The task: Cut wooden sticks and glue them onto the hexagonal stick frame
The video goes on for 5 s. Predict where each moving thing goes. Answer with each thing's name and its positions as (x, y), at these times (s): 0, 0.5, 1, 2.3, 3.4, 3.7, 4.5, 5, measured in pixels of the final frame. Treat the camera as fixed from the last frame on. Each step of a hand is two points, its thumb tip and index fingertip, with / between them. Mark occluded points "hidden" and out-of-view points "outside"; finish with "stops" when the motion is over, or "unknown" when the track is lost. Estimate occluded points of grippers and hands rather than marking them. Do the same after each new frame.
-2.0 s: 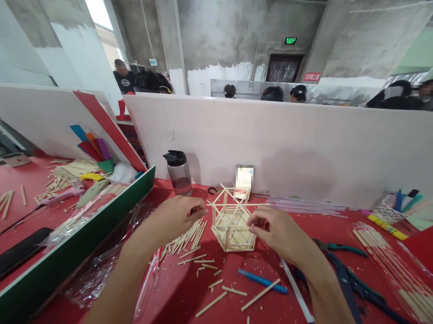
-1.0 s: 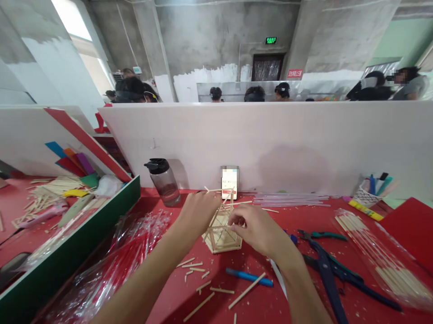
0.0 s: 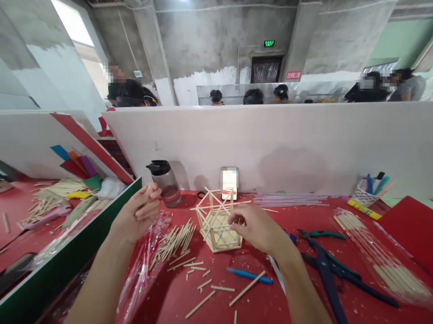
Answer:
left hand: (159, 193)/(156, 194) (185, 206)/(188, 206) (198, 207)/(200, 211) (170, 206)/(168, 214) (211, 223)/(212, 229) (212, 223)/(212, 229) (204, 222)/(213, 227) (208, 225)/(210, 231)
right hand: (233, 225)/(229, 228) (233, 225)/(229, 227) (233, 225)/(229, 228) (235, 225)/(230, 228) (232, 224)/(229, 227) (238, 218)/(232, 220) (239, 223)/(236, 227) (239, 224)/(237, 227)

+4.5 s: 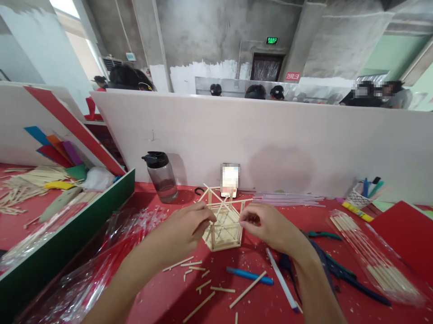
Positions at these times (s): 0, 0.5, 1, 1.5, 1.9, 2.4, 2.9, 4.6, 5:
left hand: (207, 221)/(216, 226) (211, 224)/(213, 230) (213, 221)/(212, 229) (211, 221)/(216, 223) (208, 221)/(214, 225) (196, 229)/(208, 235) (195, 230)/(202, 226) (169, 218)/(173, 221) (186, 210)/(188, 211)
right hand: (243, 223)/(241, 227) (244, 224)/(241, 226) (242, 225)/(241, 227) (244, 225)/(242, 228) (246, 224)/(243, 226) (245, 223)/(243, 226) (241, 225)/(238, 228) (237, 238)/(233, 245) (237, 238)/(234, 247)

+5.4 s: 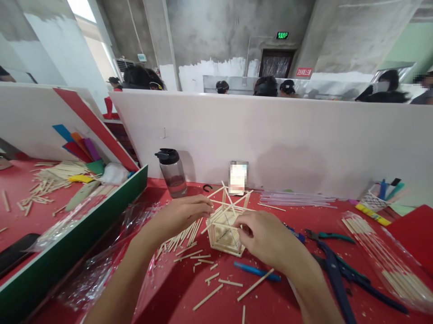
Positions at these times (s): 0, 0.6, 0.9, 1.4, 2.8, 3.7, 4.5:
blue hot glue gun: (296, 236) hidden hidden hidden (288, 235) (296, 211) (255, 234)
left hand: (205, 212)/(213, 217) (210, 217)/(212, 220) (218, 220)/(222, 225) (217, 222)/(221, 230) (220, 223)/(221, 230) (218, 221)/(220, 228) (213, 211)/(212, 217)
right hand: (244, 230)/(243, 241) (243, 220)/(238, 227) (242, 223)/(239, 228) (253, 210)/(252, 222) (294, 251)/(294, 245) (291, 213)/(283, 223) (246, 232)/(249, 244)

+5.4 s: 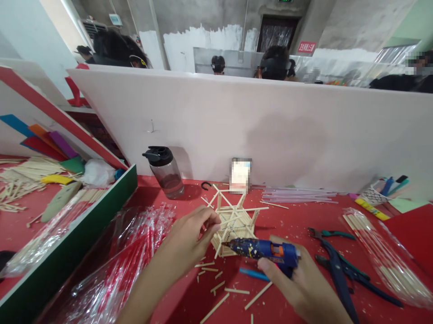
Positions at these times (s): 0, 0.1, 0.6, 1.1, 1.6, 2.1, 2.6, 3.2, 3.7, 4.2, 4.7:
blue hot glue gun: (265, 251) (269, 248) (312, 250) (301, 248) (302, 248) (305, 249) (312, 250) (295, 230) stops
left hand: (218, 224)/(217, 230) (217, 224)/(217, 230) (217, 225)/(216, 231) (217, 226)/(217, 231) (218, 225)/(216, 231) (222, 232)/(224, 238) (210, 253)/(229, 251) (208, 255)/(227, 253) (213, 250)/(229, 249) (217, 246)/(230, 249) (211, 233)/(219, 232)
right hand: (260, 258)/(254, 259) (262, 259)/(259, 259) (304, 251)/(305, 255) (294, 250)/(296, 250) (295, 251)/(296, 248) (299, 251)/(300, 258) (319, 255)/(314, 268) (298, 243)/(299, 244) (290, 235)/(290, 232) (244, 243)/(240, 250) (244, 241)/(239, 245)

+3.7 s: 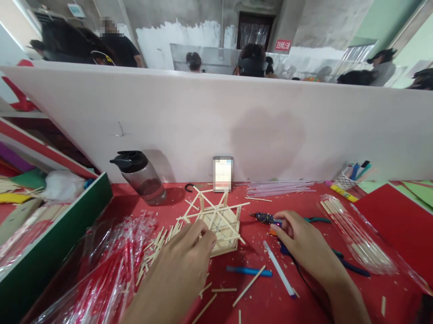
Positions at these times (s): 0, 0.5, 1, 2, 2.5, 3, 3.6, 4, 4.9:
short wooden stick: hidden hidden (209, 233) (208, 232) hidden hidden (216, 239) (216, 239) hidden
left hand: (195, 254)/(212, 250) (199, 248)/(213, 249) (191, 237)/(200, 234) (193, 234)/(201, 236) (219, 241)/(228, 239) (219, 238)/(225, 240) (189, 225)/(195, 223) (185, 226)/(197, 220) (162, 251)/(166, 253)
right hand: (272, 226)/(273, 223) (226, 241)/(223, 249) (226, 239)/(221, 244) (227, 240)/(220, 234) (241, 245)/(247, 252) (241, 243)/(248, 255) (236, 243)/(230, 234) (231, 243)/(237, 255) (212, 242)/(215, 246)

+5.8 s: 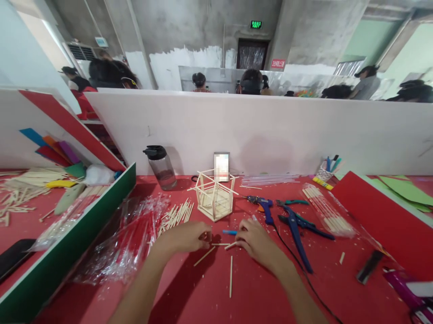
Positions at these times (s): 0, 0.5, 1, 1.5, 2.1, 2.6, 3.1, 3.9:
dark blue long-handled cutter: (295, 226) (295, 226) (295, 226) (294, 225) (252, 231) (237, 234) (236, 233) hidden
long wooden stick: (232, 245) (224, 229) (225, 230) (229, 245) (223, 242) (219, 243) stops
left hand: (206, 245)/(207, 245) (215, 224)/(218, 229) (226, 225)/(224, 233) (233, 232)/(233, 230) (228, 229)/(225, 212) (226, 229)/(223, 215) stops
right hand: (236, 241)/(236, 246) (227, 235)/(226, 238) (222, 237)/(223, 242) (289, 233)/(295, 219) (256, 236)/(249, 224) (238, 239)/(231, 227) (238, 239)/(231, 227) unknown

